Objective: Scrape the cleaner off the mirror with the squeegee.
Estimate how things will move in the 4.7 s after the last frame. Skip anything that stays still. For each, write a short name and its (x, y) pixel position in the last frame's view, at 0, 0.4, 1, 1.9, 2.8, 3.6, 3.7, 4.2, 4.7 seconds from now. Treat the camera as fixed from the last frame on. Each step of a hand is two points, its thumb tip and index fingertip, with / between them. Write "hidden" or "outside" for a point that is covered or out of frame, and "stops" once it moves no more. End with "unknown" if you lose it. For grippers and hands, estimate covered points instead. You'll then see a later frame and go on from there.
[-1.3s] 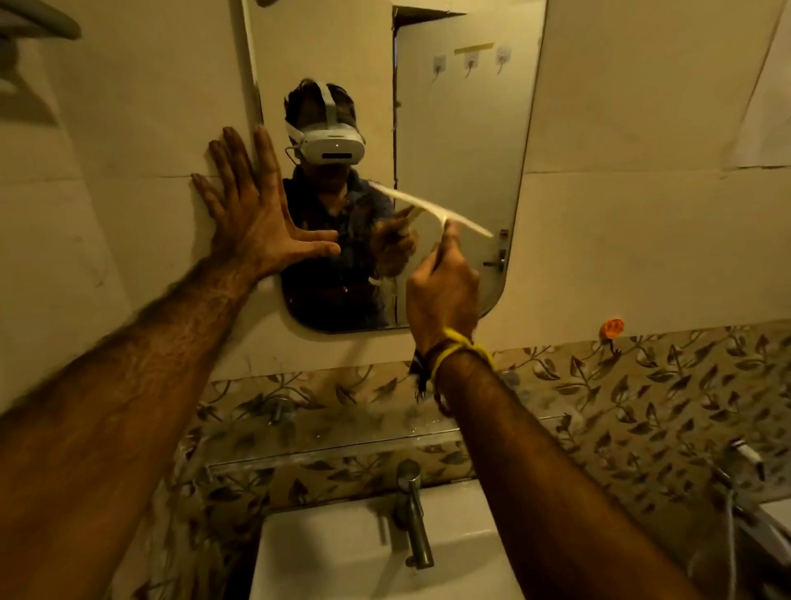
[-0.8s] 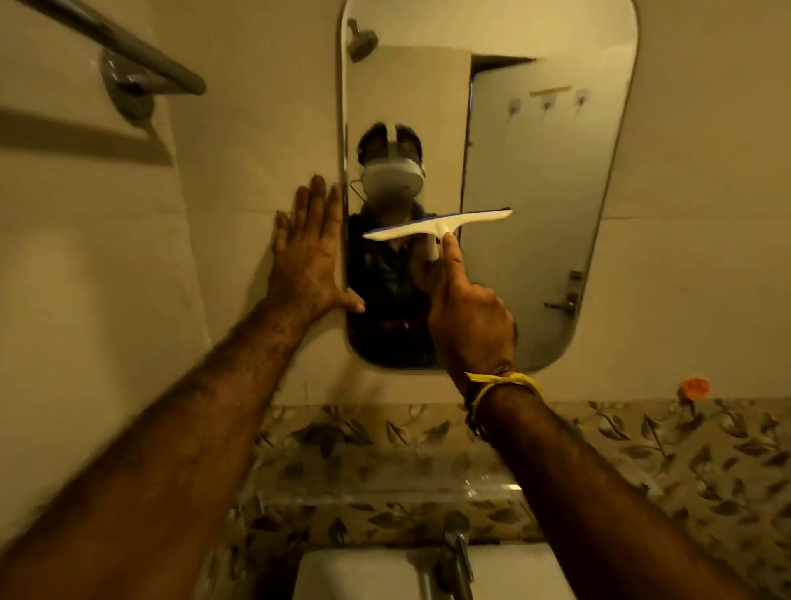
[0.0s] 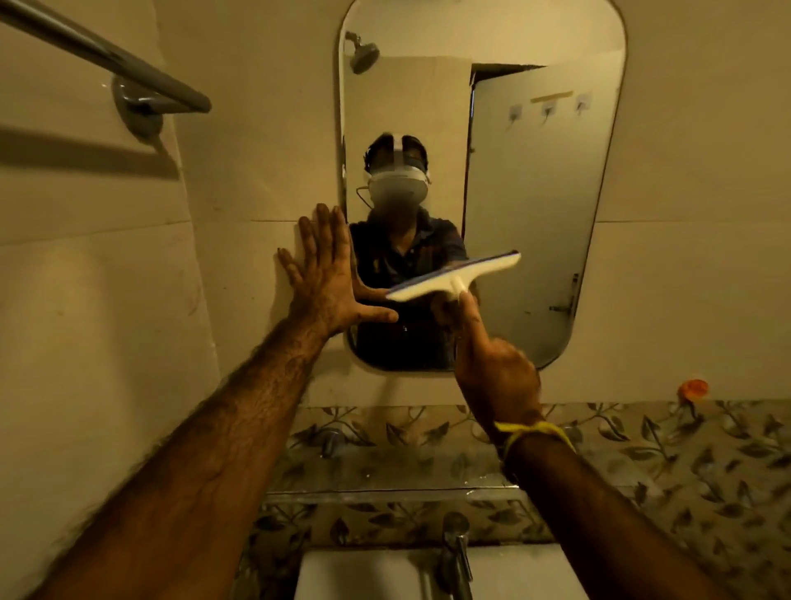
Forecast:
white and blue squeegee: (457, 283) (520, 263) (544, 301) (415, 286) (407, 344) (514, 364) (536, 314) (588, 266) (576, 326)
left hand: (399, 316)/(334, 213) (403, 328)/(340, 227) (408, 329)/(345, 229) (390, 331)/(327, 239) (399, 364)/(336, 260) (420, 348)/(347, 269) (427, 348)/(353, 271) (427, 337)/(348, 270) (423, 330)/(347, 275)
right hand: (468, 335)/(471, 288) (519, 299)/(538, 259) (542, 327)/(556, 297) (423, 336)/(426, 285) (423, 400)/(415, 348) (519, 402)/(527, 359) (536, 348)/(548, 309) (589, 291)/(597, 262) (574, 349)/(587, 327)

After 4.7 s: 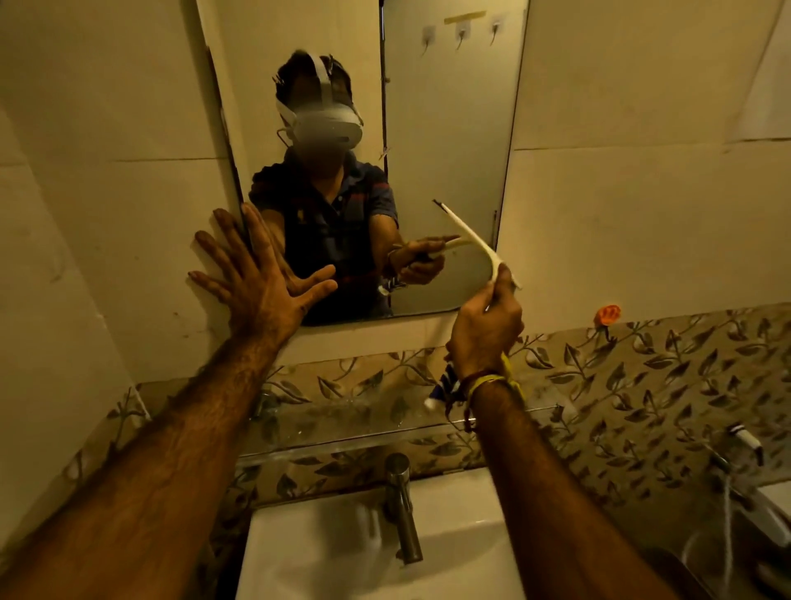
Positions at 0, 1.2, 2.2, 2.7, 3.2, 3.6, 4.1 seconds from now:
white and blue squeegee: (496, 261) (223, 283) (301, 73) (398, 38) (400, 164) (420, 318) (516, 382)
left hand: (341, 278)/(253, 223) (135, 195)/(126, 153) (194, 98)/(136, 60) (280, 137)/(225, 102) (295, 195)/(236, 123) (298, 232)/(253, 181) (448, 398)/(422, 344)
right hand: (494, 284)/(507, 261) (232, 292)/(232, 277) (307, 128)/(304, 64) (399, 56)/(396, 46) (409, 200)/(420, 149) (427, 336)/(427, 306) (520, 411)/(522, 388)

